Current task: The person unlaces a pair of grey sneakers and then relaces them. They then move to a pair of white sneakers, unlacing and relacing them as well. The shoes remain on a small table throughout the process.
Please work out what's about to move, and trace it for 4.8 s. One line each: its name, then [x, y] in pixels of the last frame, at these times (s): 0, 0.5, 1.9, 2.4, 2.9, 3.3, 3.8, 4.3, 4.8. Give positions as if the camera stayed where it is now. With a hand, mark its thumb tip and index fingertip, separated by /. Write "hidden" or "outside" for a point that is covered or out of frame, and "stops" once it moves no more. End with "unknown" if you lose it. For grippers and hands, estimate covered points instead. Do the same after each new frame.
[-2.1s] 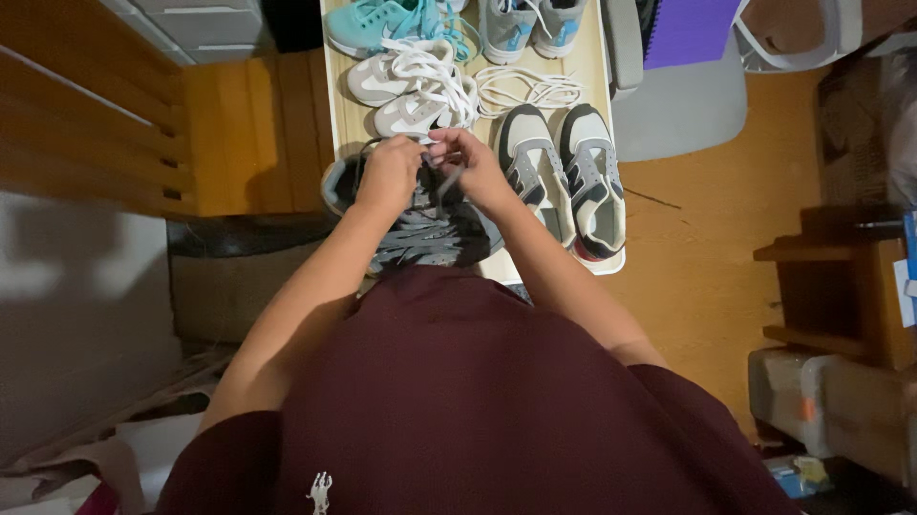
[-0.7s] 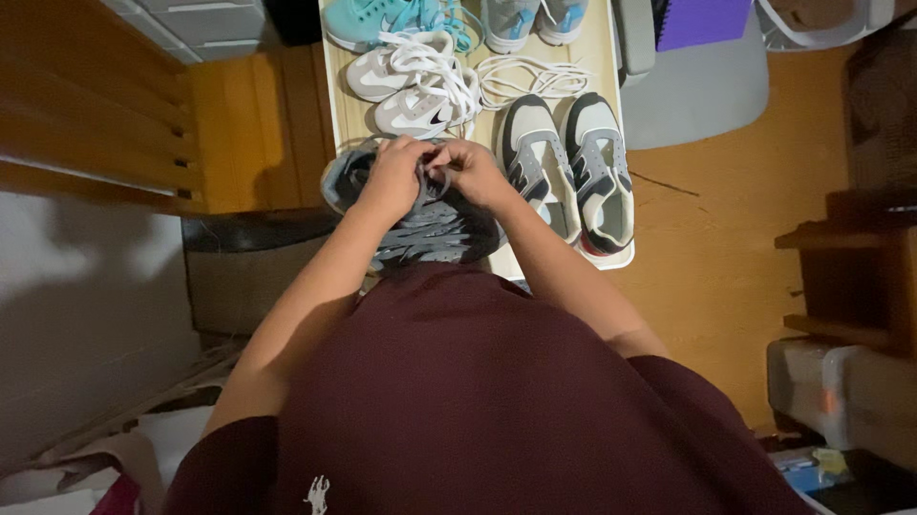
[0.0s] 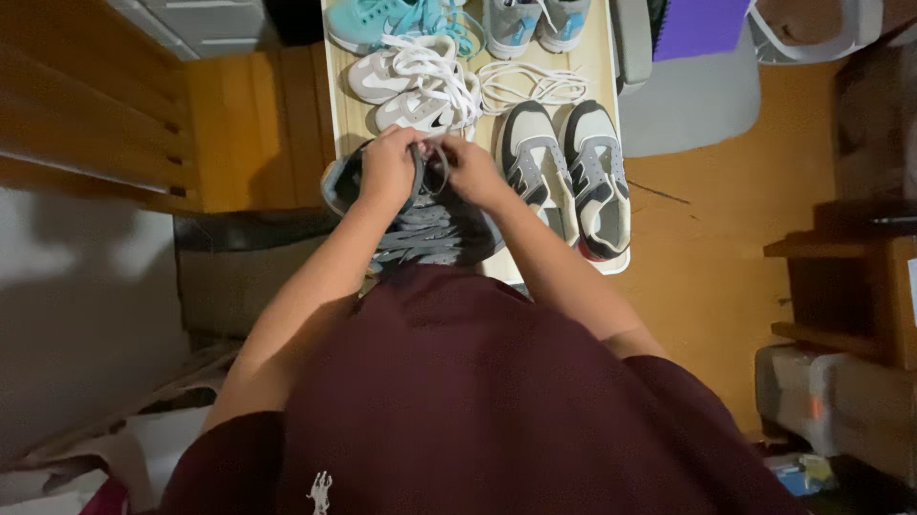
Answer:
grey shoelace: [434, 160] [369, 155] [434, 165] [438, 159] [441, 129] [441, 129] [445, 92] [441, 109] [439, 90]
left hand: [416, 144]/[423, 139] [357, 130]/[367, 111] [437, 184]/[431, 182] [446, 145]/[437, 140] [440, 186]/[429, 182] [449, 132]/[433, 132] [438, 198]/[427, 184] [437, 176]/[428, 180] [430, 107]/[420, 120]
right hand: [435, 162]/[431, 146] [455, 157]/[448, 145] [450, 155]/[446, 154] [436, 185]/[439, 184] [455, 129]/[455, 130] [432, 192]/[434, 186] [441, 135]/[458, 144] [435, 195]/[437, 187] [436, 197]/[431, 186]

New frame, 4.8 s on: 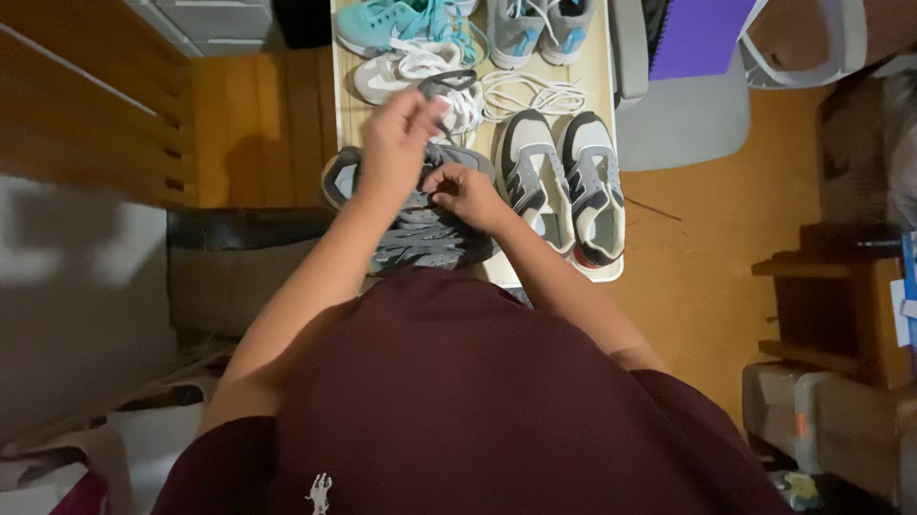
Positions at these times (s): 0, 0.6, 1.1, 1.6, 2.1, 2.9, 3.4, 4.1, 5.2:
grey shoelace: [443, 89] [226, 198] [341, 180] [447, 153] [456, 161] [465, 163] [460, 150] [438, 139] [358, 155]
left hand: [434, 104]/[424, 117] [126, 190]/[158, 167] [427, 162]/[431, 126] [431, 151]/[437, 149] [449, 164]/[461, 146] [457, 163]/[470, 153] [431, 157]/[440, 148] [423, 163]/[430, 133] [366, 182]/[370, 178]
right hand: [435, 196]/[431, 185] [443, 161]/[444, 153] [437, 157]/[444, 153] [461, 166]/[456, 154] [446, 166]/[442, 160] [449, 167]/[441, 159] [467, 162]/[462, 148] [449, 154]/[451, 151] [461, 146]/[457, 142]

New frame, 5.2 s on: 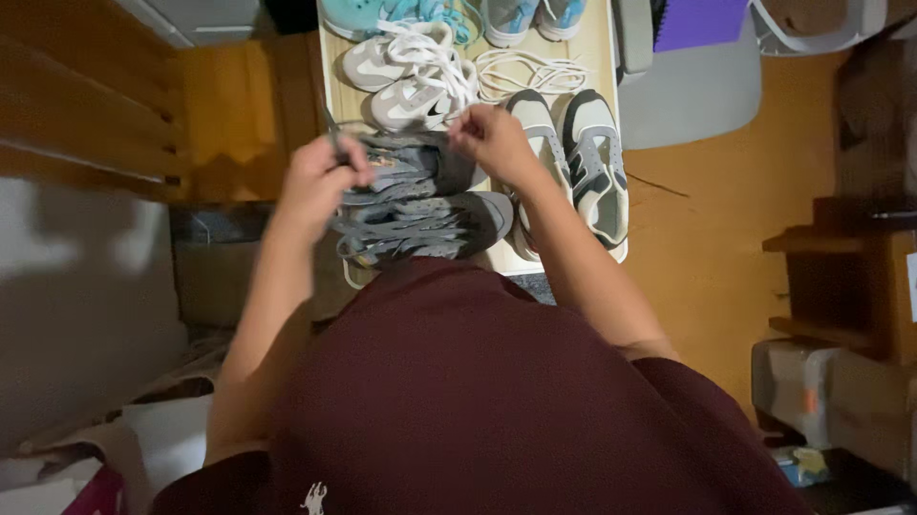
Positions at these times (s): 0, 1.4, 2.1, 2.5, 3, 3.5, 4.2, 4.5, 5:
grey shoelace: [348, 150] [442, 154] [453, 121] [466, 111] [463, 113] [461, 102] [451, 103] [453, 102] [447, 124]
left hand: [358, 178]/[362, 173] [443, 146]/[436, 147] [448, 155]/[438, 158] [457, 150]/[444, 129] [444, 165]/[438, 159] [458, 136]/[449, 112] [440, 177]/[436, 167] [440, 178]/[437, 175] [436, 149]/[431, 144]
right hand: [455, 136]/[451, 132] [443, 172]/[446, 168] [461, 131]/[464, 130] [444, 167]/[448, 164] [464, 124]/[463, 119] [438, 179]/[441, 172] [445, 156]/[450, 157] [450, 176]/[449, 163] [463, 174]/[458, 166]

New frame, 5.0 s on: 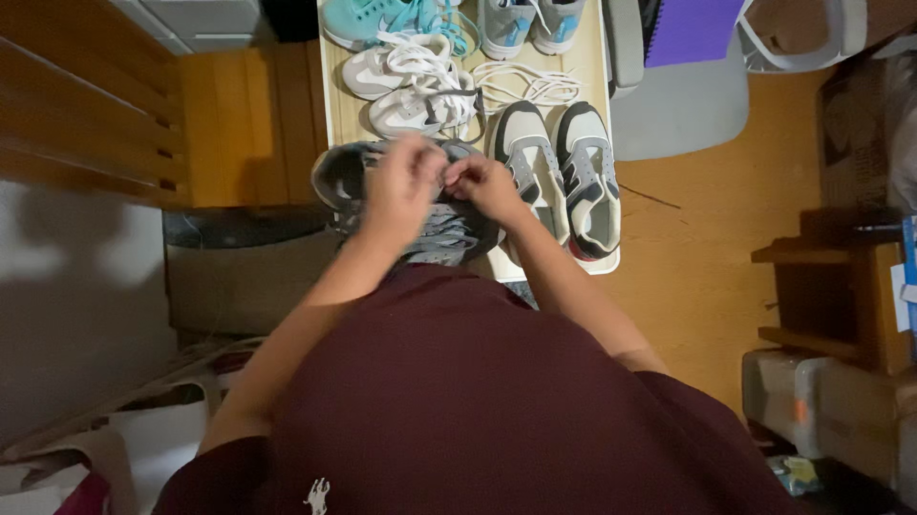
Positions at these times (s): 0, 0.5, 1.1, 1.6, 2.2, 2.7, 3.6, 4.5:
grey shoelace: [444, 132] [238, 157] [430, 149] [362, 155] [445, 145] [448, 156] [440, 146] [447, 172]
left hand: [433, 156]/[428, 151] [79, 152]/[69, 135] [423, 160]/[430, 141] [448, 168]/[453, 168] [429, 159]/[441, 149] [432, 152]/[453, 127] [428, 145]/[434, 119] [447, 125]/[459, 118]
right hand: [459, 181]/[454, 173] [438, 173]/[449, 163] [441, 167]/[445, 166] [445, 167]/[442, 155] [465, 158]/[460, 146] [454, 142]/[452, 137] [463, 112]/[453, 106] [444, 151]/[446, 145]

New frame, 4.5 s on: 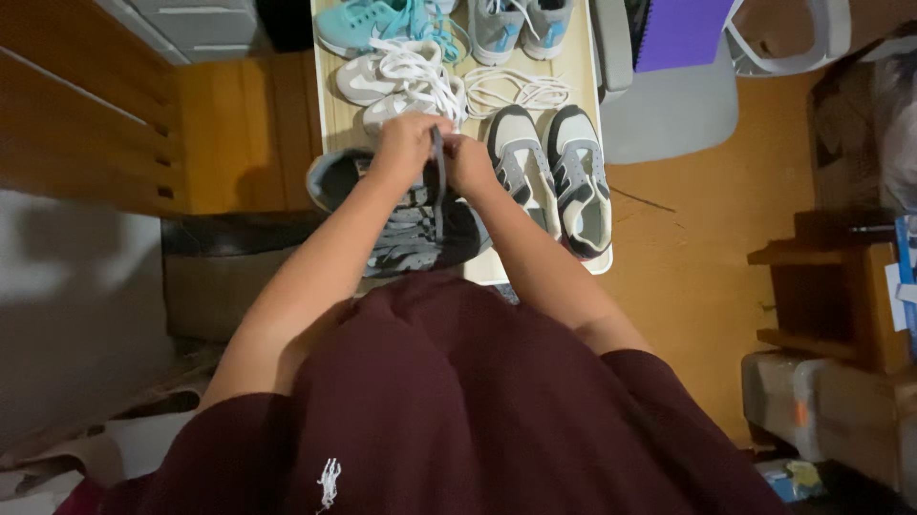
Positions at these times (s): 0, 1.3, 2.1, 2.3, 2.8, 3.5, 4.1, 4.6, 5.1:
grey shoelace: [438, 175] [469, 202] [499, 185] [461, 181] [457, 177] [509, 149] [528, 136] [408, 193] [387, 181]
left hand: [437, 128]/[449, 121] [417, 194]/[432, 181] [435, 191]/[437, 187] [435, 184]/[446, 180] [450, 178]/[458, 161] [435, 199]/[439, 186] [447, 192]/[462, 139] [402, 159]/[403, 144] [343, 172]/[327, 161]
right hand: [436, 154]/[438, 149] [481, 179]/[486, 180] [561, 137]/[553, 134] [474, 173]/[467, 158] [459, 184]/[454, 171] [502, 142]/[498, 139] [513, 121]/[510, 107] [424, 180]/[409, 168] [439, 191]/[425, 178]

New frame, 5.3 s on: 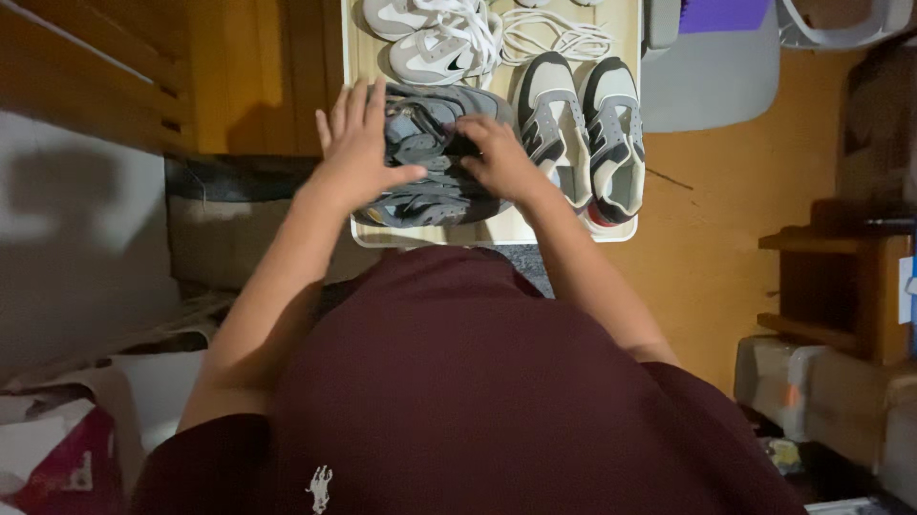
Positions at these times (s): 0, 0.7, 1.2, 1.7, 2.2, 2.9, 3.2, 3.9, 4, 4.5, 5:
dark grey sneaker: [426, 124] [451, 92] stops
light grey sneaker with blue heel tab: outside outside outside outside outside [440, 135] [409, 109] [449, 75] [445, 67] [470, 49] [580, 49]
light grey sneaker with blue heel tab: outside outside outside outside outside [519, 101] [494, 83] [530, 44] [527, 38] [553, 27] [665, 42]
white, grey and black sneaker: [552, 129] [552, 129] [552, 129] [552, 129] [552, 129] [552, 129] [552, 129] [614, 118] [608, 118] [597, 9] outside
white, grey and black sneaker: [613, 140] [613, 140] [613, 140] [613, 140] [613, 140] [613, 140] [613, 140] [672, 109] [667, 108] [666, 7] outside
bundle of white shoelaces: [555, 36] [555, 36] [555, 36] [555, 36] [552, 27] [550, 18] outside [642, 132] [637, 131] [633, 11] outside
left hand: [423, 177]/[379, 82] [452, 142]/[426, 76] [529, 74]/[536, 28] outside outside [498, 248]/[512, 220] [468, 229]/[473, 204] [484, 166]/[480, 157] [477, 166]/[476, 158] [494, 177]/[509, 146] [601, 154]/[619, 137]
right hand: [464, 163]/[455, 124] [537, 128]/[541, 90] [554, 208]/[540, 173] [570, 233]/[554, 205] [618, 148]/[601, 135] [570, 36]/[574, 5] [645, 10]/outside [641, 204]/[617, 185] [635, 202]/[612, 183] [622, 86]/[607, 69] outside

